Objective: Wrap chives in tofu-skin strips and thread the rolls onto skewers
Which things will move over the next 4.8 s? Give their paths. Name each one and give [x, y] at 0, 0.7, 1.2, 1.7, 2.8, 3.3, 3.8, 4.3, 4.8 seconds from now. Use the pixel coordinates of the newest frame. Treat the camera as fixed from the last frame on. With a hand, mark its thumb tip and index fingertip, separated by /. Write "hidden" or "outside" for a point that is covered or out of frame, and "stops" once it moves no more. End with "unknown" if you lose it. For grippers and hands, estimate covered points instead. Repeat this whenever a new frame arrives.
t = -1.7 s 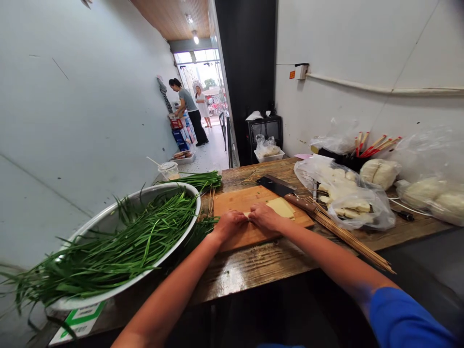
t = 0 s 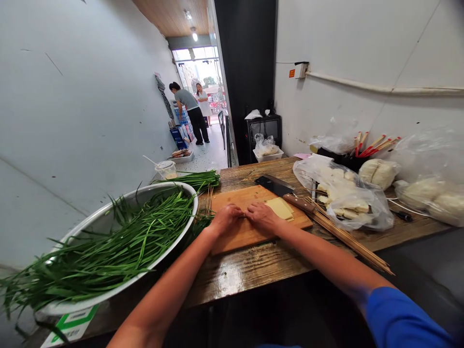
bamboo skewer: hidden hidden hidden hidden [354, 235] [358, 242] [349, 280] [260, 249] [262, 250]
left hand: [244, 214]/[246, 217] [243, 215]/[244, 217] [244, 217]/[244, 220] [242, 216]/[246, 215] [243, 215]/[247, 214] [242, 215]/[245, 216] [240, 217]/[243, 216] [238, 218]/[242, 216] [233, 218]/[243, 218]
right hand: [248, 217]/[248, 215] [247, 213]/[248, 213] [247, 214]/[251, 217] [261, 215]/[258, 214] [405, 268]/[402, 274] [411, 280]/[397, 274] [374, 321]/[358, 294] [286, 293]/[274, 269] [276, 283]/[270, 264]

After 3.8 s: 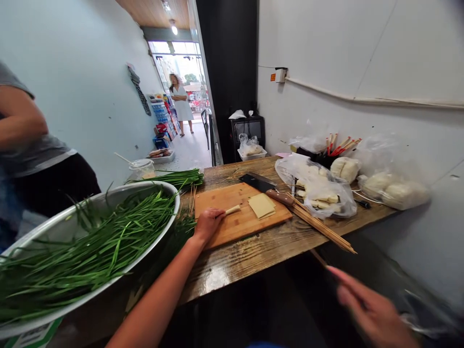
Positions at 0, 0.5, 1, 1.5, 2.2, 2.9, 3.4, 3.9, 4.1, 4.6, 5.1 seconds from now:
bamboo skewer: [322, 262] [244, 243] [246, 245] [238, 241] [236, 239] [236, 238] [235, 236] [234, 237] [233, 236] [233, 234] [231, 232]
right hand: [341, 293]/[329, 273] [268, 281]/[257, 260] [259, 274]/[254, 257] [255, 272]/[247, 255] [252, 271]/[244, 254] [252, 271]/[243, 254] [252, 269]/[243, 253] [250, 270]/[242, 252] [249, 270]/[241, 252] [248, 269]/[239, 250] [246, 266]/[238, 244]

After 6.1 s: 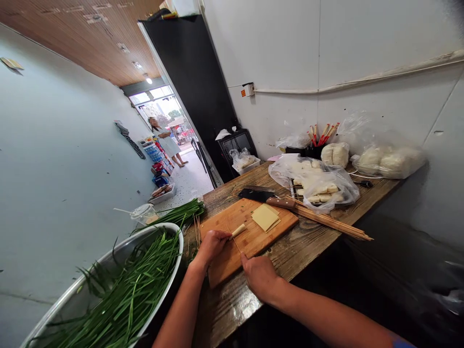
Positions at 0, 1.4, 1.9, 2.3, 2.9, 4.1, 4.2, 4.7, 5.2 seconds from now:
tofu-skin roll with chives: [237, 231] [219, 219] [248, 194] [259, 200] stops
bamboo skewer: [239, 247] [217, 234] [248, 205] [260, 203] [260, 203] hidden hidden hidden hidden
flat tofu-skin sheet: [265, 217] [265, 217] [265, 217] [265, 217] [261, 216] [236, 251] [233, 252] [233, 255] [232, 258]
small bunch of chives: hidden hidden hidden hidden hidden hidden hidden [151, 269] [126, 267]
left hand: [228, 238]/[235, 236] [202, 237]/[209, 230] [225, 242]/[230, 247] [233, 239]/[237, 246] [262, 230]/[264, 224] [166, 346]/[182, 332] outside/[168, 337] outside [102, 307]/[114, 296]
right hand: [252, 272]/[243, 256] [221, 248]/[216, 245] [259, 218]/[254, 217] [269, 218]/[268, 216] [268, 221]/[268, 224] [243, 255]/[247, 257] [238, 253]/[242, 255] [159, 272]/[161, 271] [140, 262]/[147, 261]

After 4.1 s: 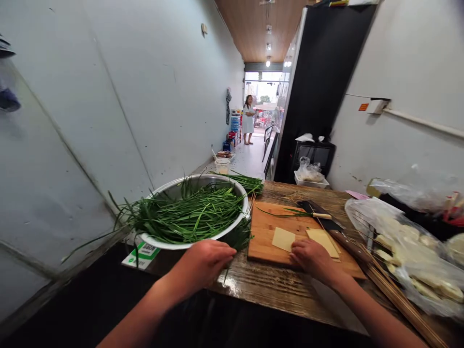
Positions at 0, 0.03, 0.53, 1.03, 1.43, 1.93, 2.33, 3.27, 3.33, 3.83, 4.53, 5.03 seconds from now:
small bunch of chives: hidden hidden [219, 200] [213, 186] [213, 183] [192, 161] [216, 177] [228, 178] [226, 178] [225, 179] [216, 173] [199, 155]
left hand: [229, 257]/[238, 258] [220, 252]/[229, 252] [185, 230]/[190, 234] [200, 200]/[205, 198] [215, 187]/[217, 189] [195, 162]/[200, 163] [217, 181]/[221, 185] [227, 183]/[230, 184] [228, 183]/[231, 184] [227, 184]/[231, 187] [216, 176]/[218, 183] [201, 158]/[206, 162]
right hand: [290, 249]/[290, 253] [288, 244]/[287, 247] [223, 206]/[223, 206] [222, 190]/[223, 193] [218, 183]/[218, 182] [232, 193]/[232, 194] [223, 181]/[225, 183] [232, 178]/[231, 178] [231, 179]/[230, 178] [227, 179]/[227, 178] [220, 174]/[218, 175] [229, 195]/[228, 197]

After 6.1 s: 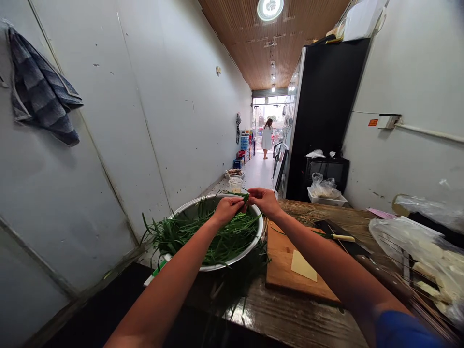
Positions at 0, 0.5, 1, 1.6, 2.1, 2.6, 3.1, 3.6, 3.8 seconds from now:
small bunch of chives: [244, 197] [244, 196] [267, 168] [248, 196] [253, 199] [252, 201] [270, 201] [319, 212] [326, 212]
left hand: [245, 202]/[248, 209] [247, 202]/[248, 209] [212, 232]/[215, 226] [250, 198]/[250, 205] [254, 202]/[251, 209] [254, 211]/[251, 217] [271, 212]/[269, 219] [314, 214]/[310, 218] [320, 216]/[315, 222]
right hand: [247, 199]/[247, 192] [244, 196]/[244, 199] [276, 158]/[277, 162] [255, 194]/[252, 188] [260, 205]/[256, 185] [261, 207]/[259, 210] [277, 212]/[278, 213] [328, 220]/[327, 223] [338, 221]/[337, 225]

